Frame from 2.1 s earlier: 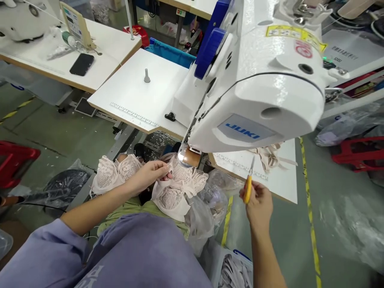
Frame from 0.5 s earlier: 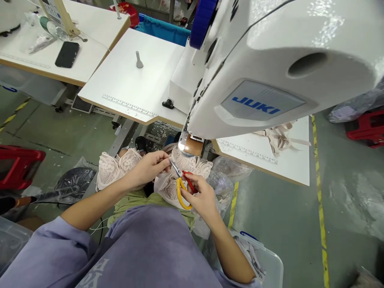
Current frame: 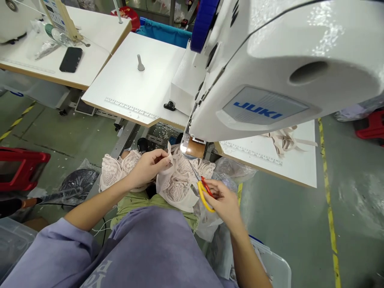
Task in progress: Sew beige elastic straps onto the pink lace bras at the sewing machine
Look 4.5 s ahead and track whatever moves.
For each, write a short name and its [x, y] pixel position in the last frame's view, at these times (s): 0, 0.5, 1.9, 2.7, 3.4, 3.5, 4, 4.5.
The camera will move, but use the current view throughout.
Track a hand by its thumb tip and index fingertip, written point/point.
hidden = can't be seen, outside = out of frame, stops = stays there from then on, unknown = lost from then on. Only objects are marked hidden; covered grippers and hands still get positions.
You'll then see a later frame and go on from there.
red and yellow handled scissors: [203, 189] [273, 133] [266, 141] stops
pink lace bra: [182, 181] [193, 177] [207, 165] [206, 161] [207, 161] [208, 160] [206, 160] [202, 167]
left hand: [171, 156]/[171, 161] [165, 150]/[164, 151] [193, 152]/[194, 146] [191, 148]/[190, 144] [194, 154]/[193, 152] [195, 155]/[193, 153] [192, 153]/[194, 150] [187, 158]/[190, 155]
right hand: [205, 190]/[206, 180] [248, 144]/[248, 138] [207, 133]/[205, 133] [206, 130]/[205, 132] [211, 131]/[212, 135] [212, 130]/[212, 133] [215, 132]/[212, 135] [213, 146]/[208, 149]

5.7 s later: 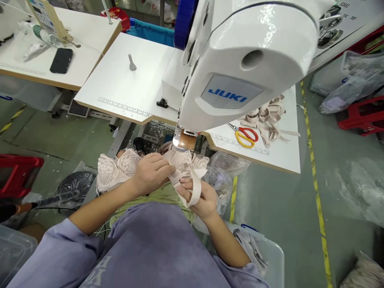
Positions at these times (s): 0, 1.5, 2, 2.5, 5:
beige elastic strap: hidden hidden hidden [221, 102] [194, 145]
left hand: [175, 171]/[174, 172] [146, 149]/[143, 152] [193, 169]/[182, 175] unknown
right hand: [178, 190]/[179, 188] [202, 155]/[202, 160] [208, 136]/[205, 142] [226, 101]/[227, 100] [198, 124]/[202, 129]

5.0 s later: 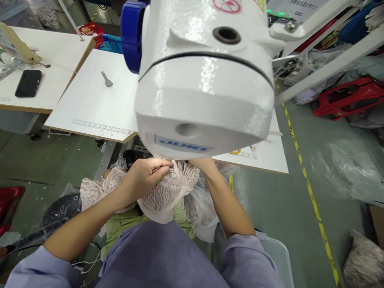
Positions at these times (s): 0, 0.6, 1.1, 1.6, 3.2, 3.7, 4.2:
pink lace bra: [168, 190] [169, 189] [171, 184] [175, 184] [179, 181] [176, 178] [166, 177]
beige elastic strap: [176, 169] [177, 168] [173, 165] [170, 163] hidden hidden hidden
left hand: [168, 168]/[174, 166] [169, 168]/[173, 166] [162, 171]/[165, 171] [162, 175]/[163, 179] [171, 179]/[174, 162] [163, 176]/[160, 160] unknown
right hand: [178, 145]/[183, 150] [179, 147]/[186, 150] [174, 143]/[176, 148] [174, 142]/[175, 145] unknown

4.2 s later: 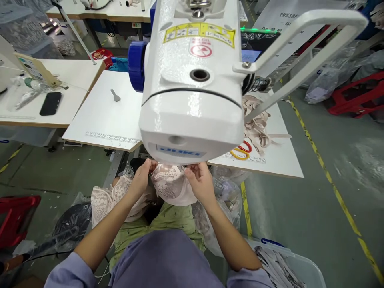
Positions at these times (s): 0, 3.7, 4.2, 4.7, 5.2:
pink lace bra: [172, 183] [181, 200] [162, 199] [164, 197] [166, 198]
beige elastic strap: hidden [181, 209] [164, 201] [168, 205] [169, 205]
right hand: [186, 168]/[186, 162] [176, 212]/[175, 207] [167, 206]/[163, 206] [170, 207]/[170, 209] [170, 208]/[172, 214]

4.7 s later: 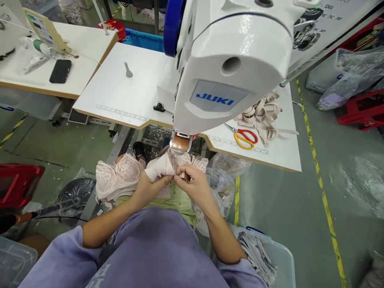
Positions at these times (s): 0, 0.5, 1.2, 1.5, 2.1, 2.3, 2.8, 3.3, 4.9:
pink lace bra: [172, 167] [173, 169] [177, 166] [177, 165] [178, 164] [177, 165] [175, 153] [173, 147] [169, 146]
beige elastic strap: [175, 174] [175, 175] [181, 170] [181, 169] [181, 169] [181, 166] [167, 145] [173, 145] [164, 143]
right hand: [176, 176]/[176, 178] [176, 178]/[177, 182] [185, 177]/[186, 176] [182, 175]/[182, 172] [181, 172]/[178, 173] [183, 169]/[181, 171] [186, 152]/[189, 155] [187, 144]/[188, 150] [184, 132]/[183, 127]

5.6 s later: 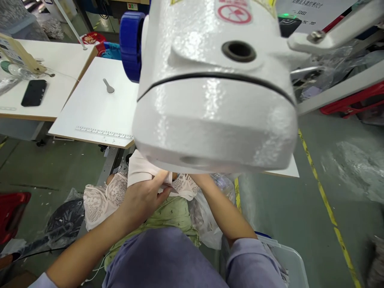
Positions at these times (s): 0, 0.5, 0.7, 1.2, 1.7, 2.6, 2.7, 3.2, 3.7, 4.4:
red and yellow handled scissors: [242, 152] [242, 152] [242, 152] [242, 152] [242, 152] [242, 152] [242, 152] [217, 194] [172, 225] [167, 222]
pink lace bra: [161, 176] [162, 178] [164, 178] [165, 179] [174, 199] [176, 185] [180, 188] [172, 196] [172, 192] [169, 190]
beige elastic strap: [150, 172] [150, 173] [152, 174] [159, 177] hidden hidden hidden hidden hidden hidden
left hand: [167, 187]/[167, 171] [165, 186]/[165, 167] [167, 187]/[167, 167] [171, 196]/[158, 167] [167, 212]/[164, 217] [163, 190]/[157, 200] [161, 186]/[155, 197] [155, 189]/[155, 199] [155, 195]/[155, 204] [153, 191]/[154, 201]

